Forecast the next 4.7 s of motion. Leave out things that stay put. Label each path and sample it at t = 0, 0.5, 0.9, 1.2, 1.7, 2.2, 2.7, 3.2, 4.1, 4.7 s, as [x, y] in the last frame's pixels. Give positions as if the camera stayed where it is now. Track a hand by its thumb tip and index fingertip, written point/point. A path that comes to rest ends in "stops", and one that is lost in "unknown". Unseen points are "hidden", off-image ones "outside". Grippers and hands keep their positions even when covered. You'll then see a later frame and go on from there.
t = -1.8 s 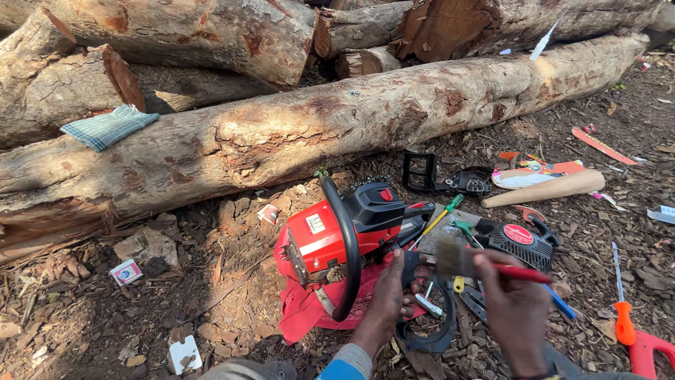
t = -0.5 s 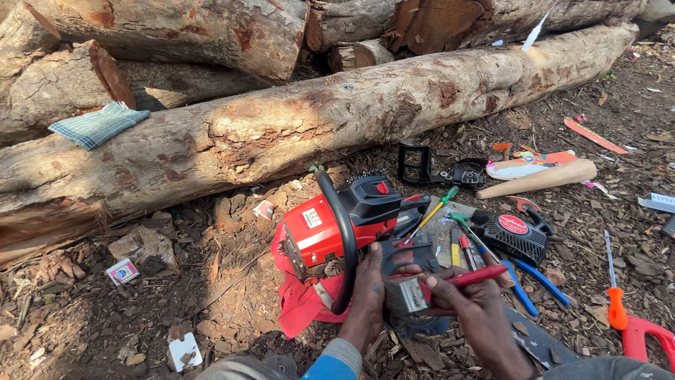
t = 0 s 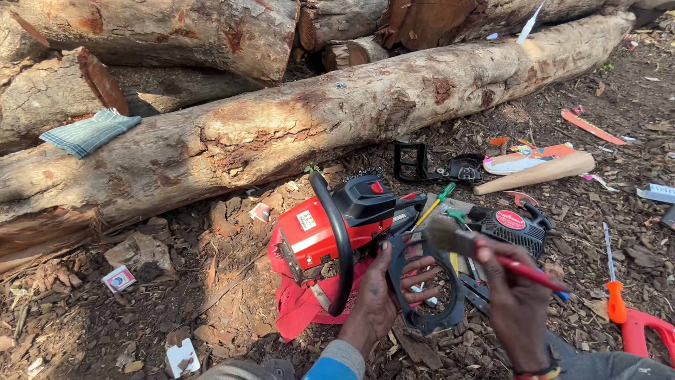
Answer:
red-handled paintbrush: [485, 253] [466, 262] [460, 288] [466, 269] [460, 274] [523, 257] [524, 256] [509, 265] [455, 293] [484, 275]
black plastic ring-shaped shroud: [425, 282] [414, 286] [396, 277] [417, 289] [419, 290] [418, 292] [412, 289] [407, 285] [392, 258] [392, 253]
left hand: [383, 243]/[416, 247] [361, 235]/[425, 237] [367, 235]/[403, 242] [383, 240]/[402, 249] [391, 244]/[407, 240] [388, 241]/[408, 237] [380, 236]/[398, 235] [379, 236]/[395, 231] [378, 230]/[390, 217] [359, 225]/[375, 209]
right hand: [476, 254]/[471, 246] [459, 264]/[452, 252] [465, 280]/[457, 275] [468, 272]/[463, 260] [457, 277]/[454, 265] [510, 253]/[512, 244] [518, 253]/[516, 244] [502, 258]/[497, 251] [452, 286]/[447, 285] [479, 279]/[474, 273]

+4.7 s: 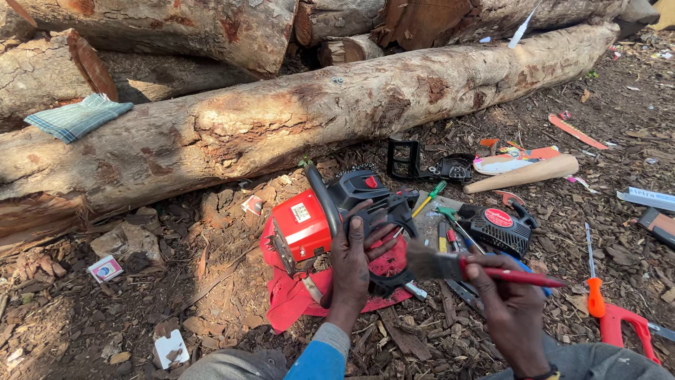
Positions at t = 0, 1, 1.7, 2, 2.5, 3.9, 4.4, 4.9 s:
red-handled paintbrush: [472, 269] [431, 289] [460, 261] [422, 286] [418, 281] [481, 279] [482, 265] [477, 264]
black plastic ring-shaped shroud: [384, 247] [380, 244] [401, 261] [391, 262] [393, 270] [386, 256] [427, 246] [404, 252]
left hand: [352, 219]/[369, 204] [333, 220]/[355, 205] [374, 223]/[398, 220] [361, 223]/[388, 222] [359, 224]/[391, 225] [349, 215]/[372, 213] [344, 219]/[373, 218] [370, 235]/[371, 207]
right hand: [468, 274]/[462, 268] [435, 284]/[433, 285] [452, 261]/[449, 260] [416, 280]/[423, 286] [409, 281]/[415, 287] [479, 261]/[472, 265] [469, 263]/[470, 258] [474, 273]/[470, 256]

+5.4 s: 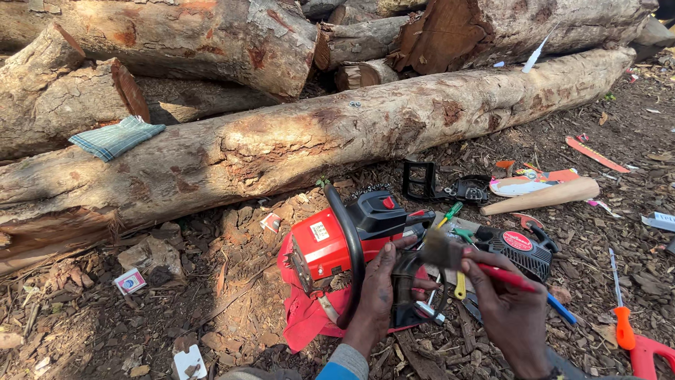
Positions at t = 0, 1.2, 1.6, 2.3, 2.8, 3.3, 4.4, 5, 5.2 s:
red-handled paintbrush: [475, 264] [497, 242] [468, 256] [468, 257] [444, 294] [500, 230] [438, 279] [453, 255] [440, 277]
black plastic ring-shaped shroud: [409, 285] [412, 277] [417, 275] [412, 281] [412, 277] [408, 264] [413, 261] [409, 279] [413, 270]
left hand: [386, 241]/[415, 238] [386, 250]/[428, 246] [394, 252]/[423, 240] [391, 247]/[420, 237] [387, 249]/[414, 235] [393, 247]/[415, 229] [397, 243]/[413, 226] [393, 249]/[420, 239] [380, 245]/[415, 243]
right hand: [469, 266]/[468, 251] [481, 238]/[474, 238] [471, 252]/[466, 251] [467, 256]/[461, 254] [434, 293]/[429, 294] [494, 223]/[490, 222] [428, 284]/[430, 285] [449, 255]/[449, 247] [434, 275]/[432, 266]

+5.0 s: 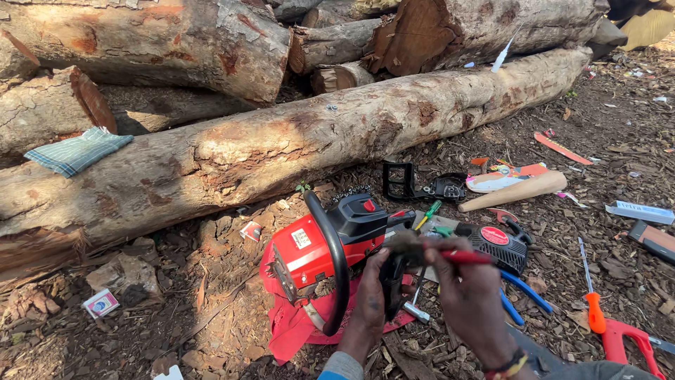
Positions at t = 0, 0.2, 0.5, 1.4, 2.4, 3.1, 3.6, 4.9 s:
red-handled paintbrush: [436, 253] [424, 276] [475, 232] [463, 253] [488, 221] [476, 233] [454, 247] [478, 228]
black plastic ring-shaped shroud: [394, 280] [397, 270] [398, 286] [423, 286] [413, 272] [414, 278] [407, 290] [410, 282]
left hand: [377, 251]/[403, 239] [364, 247]/[398, 243] [393, 261]/[410, 245] [387, 255]/[415, 268] [389, 252]/[400, 283] [391, 257]/[402, 288] [378, 254]/[408, 272] [369, 252]/[392, 265]
right hand: [432, 254]/[431, 247] [418, 275]/[415, 266] [476, 225]/[471, 227] [464, 240]/[453, 247] [485, 217]/[489, 212] [466, 237]/[467, 229] [450, 252]/[447, 246] [477, 235]/[474, 229]

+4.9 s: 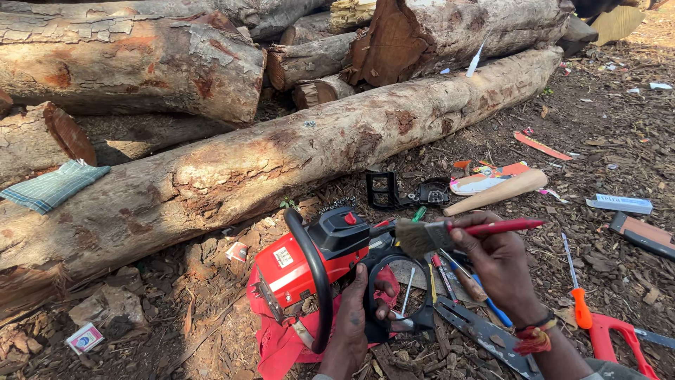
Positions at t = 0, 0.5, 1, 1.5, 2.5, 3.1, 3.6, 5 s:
red-handled paintbrush: [460, 232] [480, 239] [412, 252] [427, 271] [446, 271] [479, 264] [461, 276] [455, 280]
black plastic ring-shaped shroud: [399, 291] [391, 286] [384, 292] [378, 273] [362, 257] [350, 255] [353, 259] [355, 265]
left hand: [356, 264]/[381, 275] [346, 263]/[376, 270] [339, 261]/[383, 259] [333, 257]/[375, 255] [359, 259]/[359, 252] [341, 258]/[339, 251] [350, 263]/[332, 246] [335, 249]/[346, 252]
right hand: [459, 239]/[457, 233] [474, 244]/[470, 239] [408, 259]/[406, 250] [418, 284]/[415, 278] [443, 280]/[443, 272] [468, 262]/[470, 252] [453, 269]/[456, 262] [453, 296]/[453, 285]

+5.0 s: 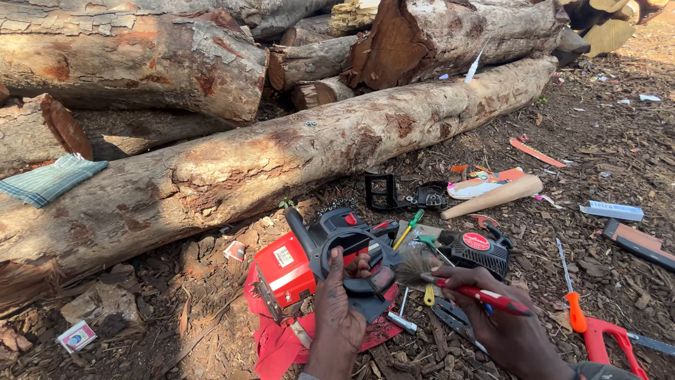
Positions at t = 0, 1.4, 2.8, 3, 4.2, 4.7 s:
red-handled paintbrush: [454, 283] [452, 281] [491, 245] [451, 298] [420, 300] [428, 276]
black plastic ring-shaped shroud: [354, 266] [393, 276] [392, 294] [380, 291] [410, 320] [395, 326]
left hand: [335, 250]/[345, 254] [362, 253]/[379, 264] [372, 259]/[383, 267] [363, 260]/[377, 270] [373, 267]/[402, 274] [365, 262]/[409, 259]
right hand: [452, 299]/[452, 288] [445, 281]/[435, 289] [505, 257]/[490, 249] [463, 299]/[452, 294] [411, 308]/[411, 297] [427, 273]/[425, 268]

